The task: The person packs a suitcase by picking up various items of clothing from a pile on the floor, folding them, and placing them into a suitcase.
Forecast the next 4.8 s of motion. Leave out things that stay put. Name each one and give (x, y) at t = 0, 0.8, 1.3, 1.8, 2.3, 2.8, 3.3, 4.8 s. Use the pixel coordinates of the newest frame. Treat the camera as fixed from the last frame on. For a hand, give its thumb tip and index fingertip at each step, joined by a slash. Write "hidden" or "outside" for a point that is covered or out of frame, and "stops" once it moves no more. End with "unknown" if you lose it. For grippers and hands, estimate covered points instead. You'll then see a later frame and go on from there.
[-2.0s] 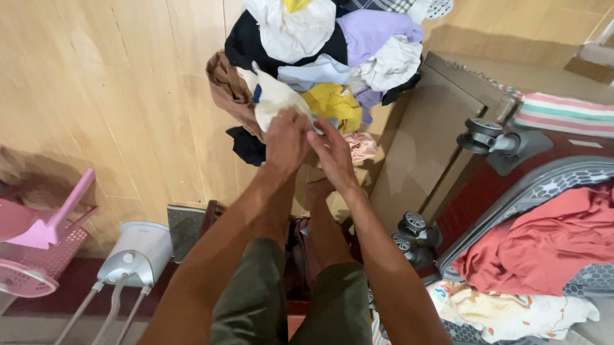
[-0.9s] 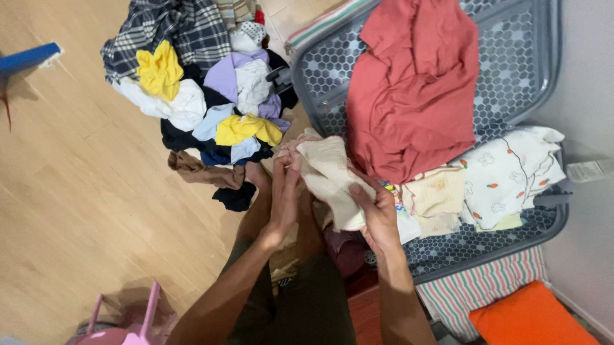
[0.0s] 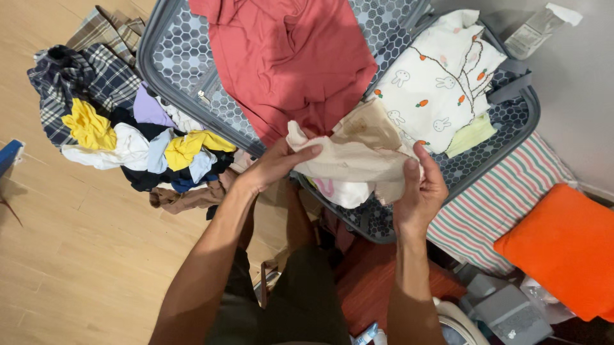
cream cloth with butterfly print: (353, 163) (406, 164) (371, 134) (372, 134) (352, 141) stops
beige cloth: (163, 183) (163, 183) (163, 183) (163, 183) (163, 183) (163, 183) (163, 183) (166, 147)
left hand: (316, 156)/(320, 149) (348, 170)/(346, 158) (353, 150)/(359, 144) (341, 157)/(342, 149) (241, 157)/(248, 150) (149, 196)/(154, 191) (125, 202)/(132, 199) (98, 189)/(104, 183)
right hand: (412, 163)/(415, 147) (466, 158)/(466, 160) (364, 146)/(374, 135) (356, 141)/(365, 120) (251, 170)/(258, 138) (130, 206)/(109, 189) (122, 195)/(118, 177) (123, 173)/(133, 179)

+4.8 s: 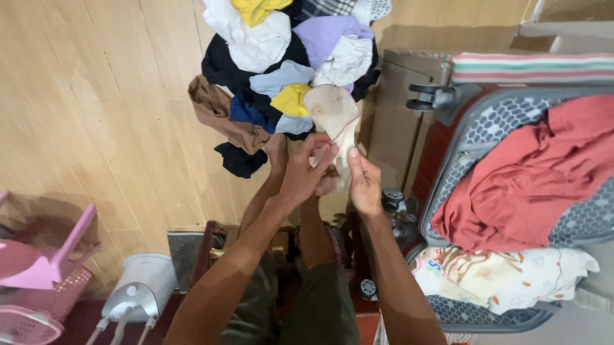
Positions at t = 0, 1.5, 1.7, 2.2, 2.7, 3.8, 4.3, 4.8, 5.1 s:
beige cloth: (334, 120) (446, 287) (444, 323) (450, 326) (455, 306) (452, 279) stops
left hand: (335, 152)/(331, 142) (494, 341)/(505, 335) outside outside/(484, 337) (492, 323)/(520, 329) (442, 245)/(439, 243) (323, 134)/(321, 130) (288, 115)/(287, 114) (284, 114)/(284, 114)
right hand: (354, 151)/(338, 152) outside outside outside (485, 335)/(492, 344) (442, 264)/(457, 259) (342, 159)/(347, 149) (308, 111)/(313, 103) (309, 103)/(310, 101)

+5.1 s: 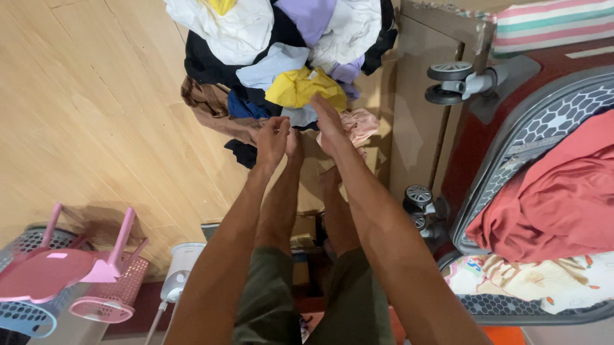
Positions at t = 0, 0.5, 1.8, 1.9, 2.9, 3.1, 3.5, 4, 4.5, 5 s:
yellow baby shirt: (303, 89) (293, 104) outside outside outside outside outside outside outside outside
left hand: (286, 122)/(287, 120) (276, 122)/(298, 113) outside outside outside outside outside outside outside outside
right hand: (313, 102)/(316, 96) (322, 176)/(303, 156) outside outside outside outside outside outside outside outside

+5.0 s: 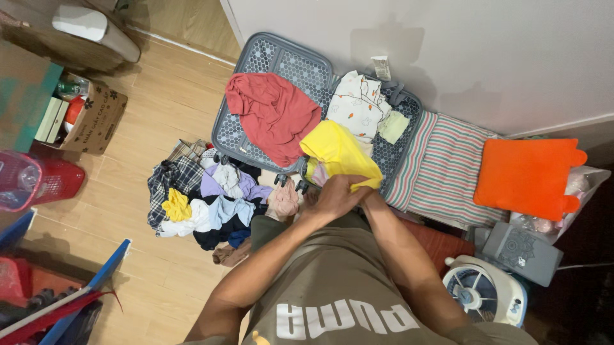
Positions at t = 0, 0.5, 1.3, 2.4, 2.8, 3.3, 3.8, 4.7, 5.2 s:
yellow baby shirt: (341, 153) (324, 169) (321, 138) (326, 149) (349, 152) (338, 167) (355, 150) (342, 151) (321, 153)
left hand: (369, 188)/(370, 180) (315, 141)/(317, 145) (327, 161)/(321, 167) (274, 152)/(290, 136) (309, 155)/(307, 150) (343, 172)/(348, 167) (315, 148)/(306, 144) (309, 138)/(305, 117) (306, 137)/(306, 126)
right hand: (338, 153)/(330, 147) (333, 163)/(325, 162) (345, 139)/(344, 134) (385, 129)/(372, 124) (371, 133)/(351, 131) (364, 147)/(351, 148) (405, 142)/(394, 134) (390, 163)/(390, 155) (392, 161)/(390, 166)

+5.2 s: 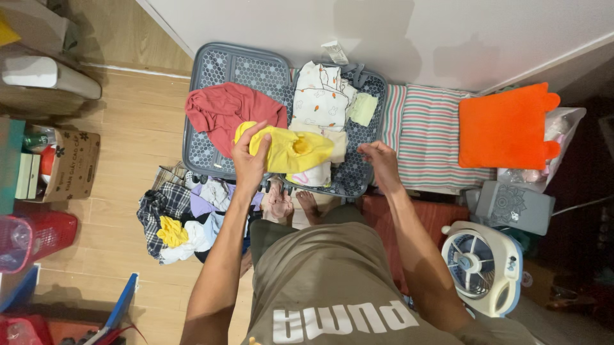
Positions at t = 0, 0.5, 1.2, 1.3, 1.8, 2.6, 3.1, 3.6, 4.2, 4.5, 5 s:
yellow baby shirt: (286, 149) (276, 152) (293, 150) (298, 165) (299, 155) (304, 161) (314, 160) (305, 151) (322, 185) (318, 176) (316, 165)
left hand: (268, 136)/(266, 124) (265, 139)/(262, 123) (223, 151)/(227, 144) (227, 164)/(232, 157) (257, 145)/(276, 139) (268, 176)/(264, 170) (271, 189)/(269, 186) (253, 152)/(249, 150) (288, 170)/(297, 170) (275, 162)/(275, 158) (287, 168)/(282, 154)
right hand: (363, 146)/(362, 152) (328, 151)/(328, 147) (364, 145)/(361, 146) (375, 152)/(373, 154) (331, 152)/(324, 143) (339, 162)/(338, 153) (356, 138)/(353, 136) (367, 149)/(361, 141) (353, 160)/(346, 166) (351, 159)/(347, 163) (347, 162)/(346, 152)

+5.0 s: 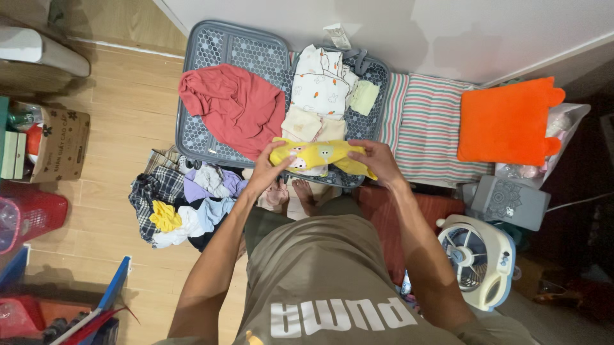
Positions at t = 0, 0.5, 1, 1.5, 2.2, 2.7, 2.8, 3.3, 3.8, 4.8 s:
yellow baby shirt: (319, 155) (317, 156) (321, 164) (323, 162) (316, 135) (318, 134) (319, 135) (318, 148) stops
left hand: (289, 157)/(284, 143) (279, 160)/(275, 154) (310, 162)/(301, 156) (326, 193)/(325, 178) (299, 175)/(293, 164) (292, 174)/(285, 162) (291, 173)/(284, 162) (290, 172)/(283, 161) (288, 178)/(282, 167) (277, 192)/(273, 182)
right hand: (351, 153)/(351, 143) (358, 151)/(362, 148) (330, 154)/(336, 153) (328, 167)/(327, 153) (313, 157)/(314, 141) (314, 161)/(313, 139) (314, 163)/(314, 139) (311, 172)/(314, 149) (318, 175)/(325, 156) (303, 197)/(313, 174)

